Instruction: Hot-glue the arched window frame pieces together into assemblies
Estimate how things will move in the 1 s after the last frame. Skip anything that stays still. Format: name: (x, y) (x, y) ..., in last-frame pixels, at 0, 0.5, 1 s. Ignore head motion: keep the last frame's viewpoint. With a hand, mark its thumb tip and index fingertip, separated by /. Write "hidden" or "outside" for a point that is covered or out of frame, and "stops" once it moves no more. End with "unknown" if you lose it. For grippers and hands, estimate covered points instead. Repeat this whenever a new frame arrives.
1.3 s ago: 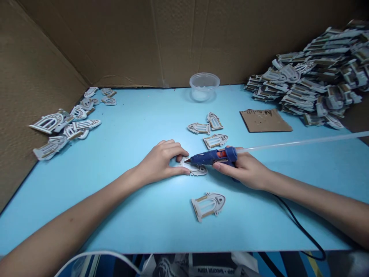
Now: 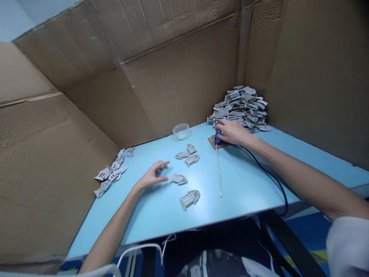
left hand: (169, 178)/(168, 165) (181, 181)/(181, 174) (180, 182)/(179, 175)
right hand: (217, 135)/(216, 131) (185, 182)/(185, 174) (185, 183)/(187, 177)

